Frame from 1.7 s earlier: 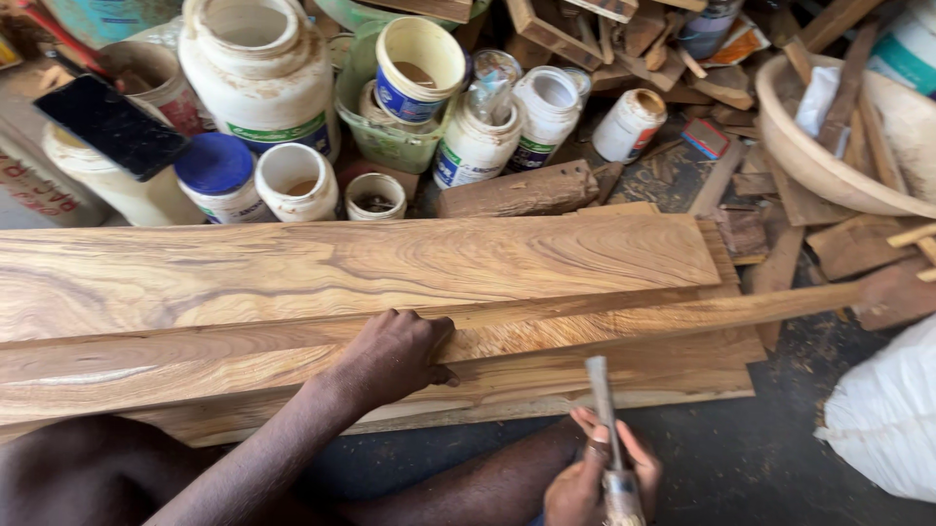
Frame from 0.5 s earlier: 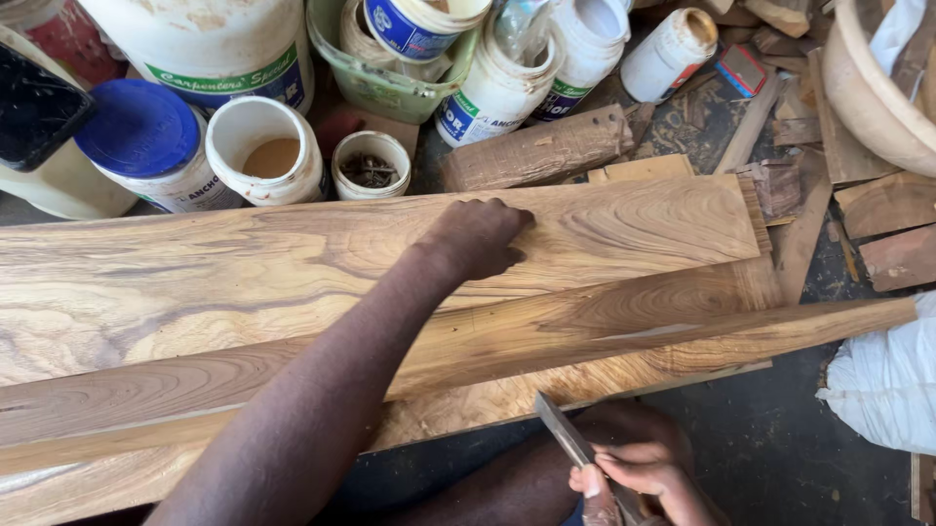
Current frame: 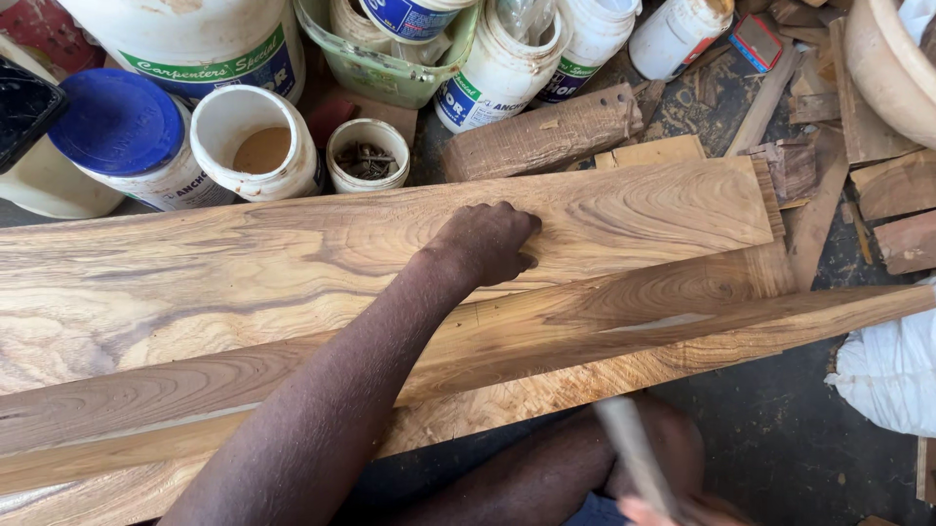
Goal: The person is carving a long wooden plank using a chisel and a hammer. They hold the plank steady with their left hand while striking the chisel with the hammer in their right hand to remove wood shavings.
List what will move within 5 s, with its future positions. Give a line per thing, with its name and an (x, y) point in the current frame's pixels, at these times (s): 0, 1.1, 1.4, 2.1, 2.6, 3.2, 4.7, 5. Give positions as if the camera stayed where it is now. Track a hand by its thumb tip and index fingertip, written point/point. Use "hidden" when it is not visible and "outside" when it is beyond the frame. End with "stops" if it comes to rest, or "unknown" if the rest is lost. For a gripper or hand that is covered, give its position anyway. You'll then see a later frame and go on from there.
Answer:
steel chisel with wooden handle: (643, 468) (653, 464) (624, 474) (600, 462) (659, 475) (645, 460) (699, 495) (647, 493)
left hand: (532, 267)/(528, 238) (534, 275)/(532, 241) (536, 274)/(533, 240) (537, 270)/(532, 236) (558, 375)/(543, 369) (540, 288)/(525, 270) (543, 279)/(525, 264) (544, 278)/(526, 265)
right hand: (633, 483)/(616, 485) (683, 495)/(630, 484) (612, 445)/(587, 448) (603, 412)/(572, 434) (658, 449)/(629, 447) (621, 468)/(617, 458) (691, 509)/(635, 495) (645, 465)/(597, 466)

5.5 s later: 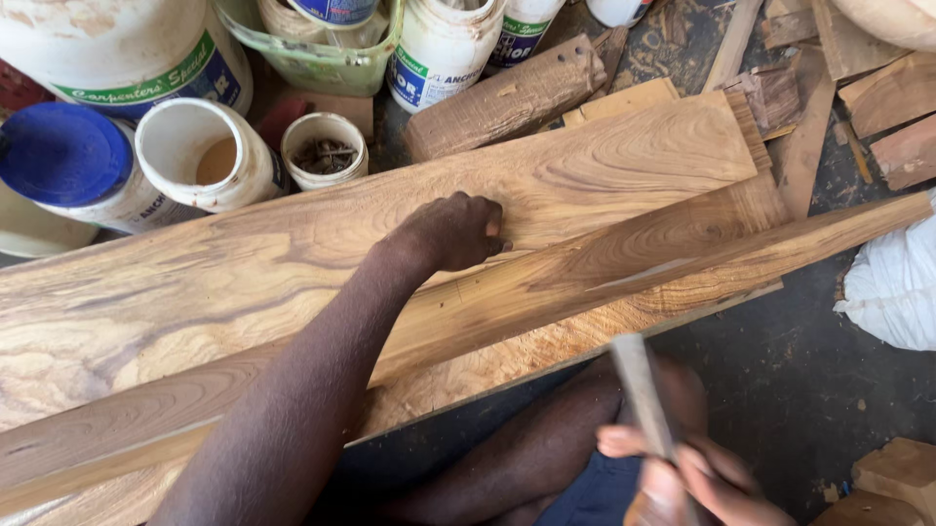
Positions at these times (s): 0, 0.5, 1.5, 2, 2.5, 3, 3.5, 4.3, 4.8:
steel chisel with wooden handle: (658, 438) (597, 445) (701, 464) (611, 457) (615, 447) (656, 449) (611, 441) (612, 445) (622, 450)
right hand: (633, 457)/(617, 434) (581, 434)/(584, 410) (624, 432)/(580, 439) (613, 432)/(586, 416) (606, 419)/(591, 413) (640, 416)/(599, 414) (629, 401)/(593, 386) (634, 417)/(606, 400) (600, 435)/(611, 401)

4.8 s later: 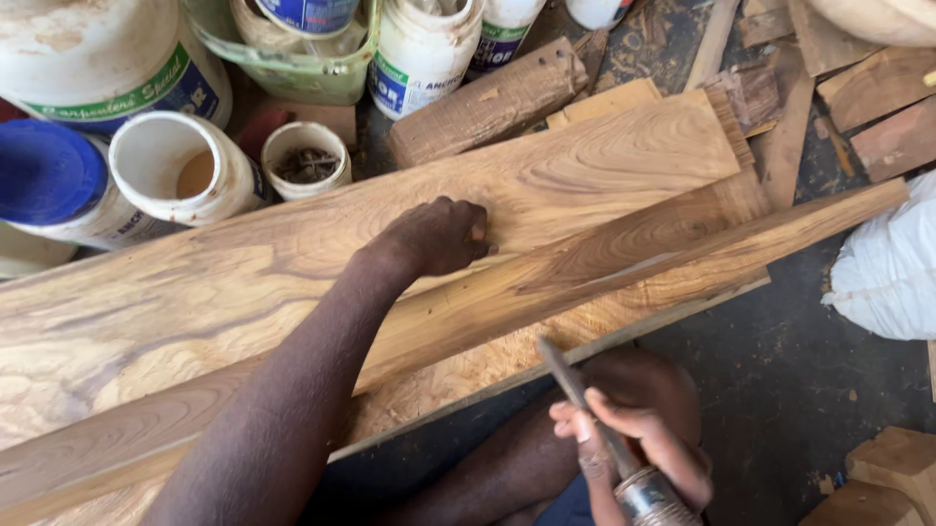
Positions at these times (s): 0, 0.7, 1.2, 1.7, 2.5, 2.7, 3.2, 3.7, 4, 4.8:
steel chisel with wooden handle: (614, 446) (605, 447) (611, 437) (660, 436) (622, 447) (607, 456) (624, 464) (643, 473) (646, 472) (612, 421)
left hand: (494, 250)/(475, 242) (493, 251)/(475, 242) (490, 248)/(470, 243) (490, 246)/(476, 232) (488, 240)/(471, 228) (490, 235)/(472, 227) (519, 426)/(530, 315) (565, 375)/(525, 339) (625, 357)/(564, 328) (484, 217)/(484, 197)
right hand: (591, 432)/(603, 397) (604, 452)/(596, 417) (588, 413)/(574, 401) (654, 383)/(604, 397) (626, 412)/(595, 393) (616, 431)/(605, 415) (599, 426)/(602, 410) (620, 426)/(622, 407) (625, 431)/(624, 409) (634, 438)/(656, 430)

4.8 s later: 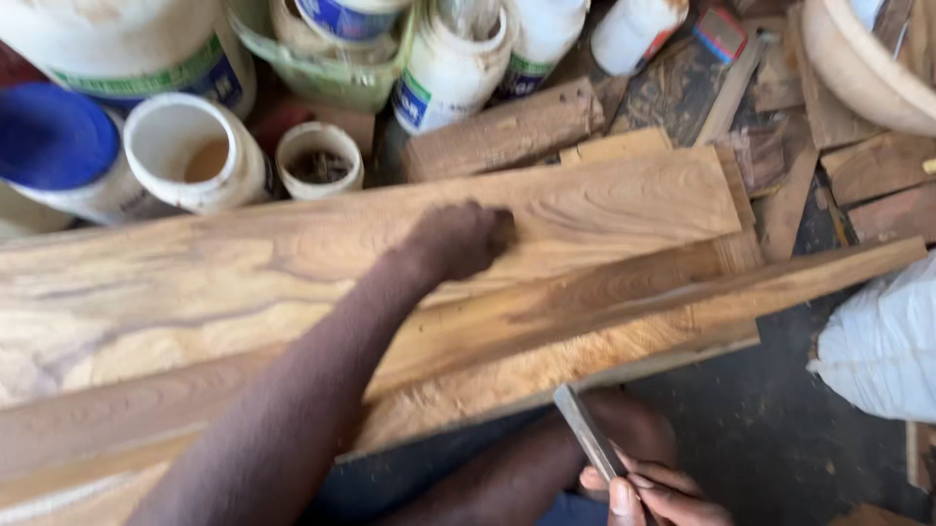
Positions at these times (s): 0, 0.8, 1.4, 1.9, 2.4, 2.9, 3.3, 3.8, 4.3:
steel chisel with wooden handle: (605, 463) (611, 471) (636, 454) (677, 465) (601, 463) (609, 453) (613, 456) (644, 460) (680, 471)
left hand: (502, 247)/(504, 228) (517, 273)/(510, 250) (513, 276)/(507, 255) (516, 276)/(511, 252) (517, 275)/(512, 253) (514, 270)/(507, 253) (513, 273)/(505, 255) (511, 276)/(506, 251) (511, 271)/(509, 248)
right hand: (627, 484)/(649, 479) (603, 447)/(582, 446) (670, 484)/(622, 440) (625, 449)/(586, 428) (648, 476)/(626, 438) (581, 427)/(592, 411) (587, 433)/(601, 417) (655, 461)/(618, 401) (626, 461)/(610, 419)

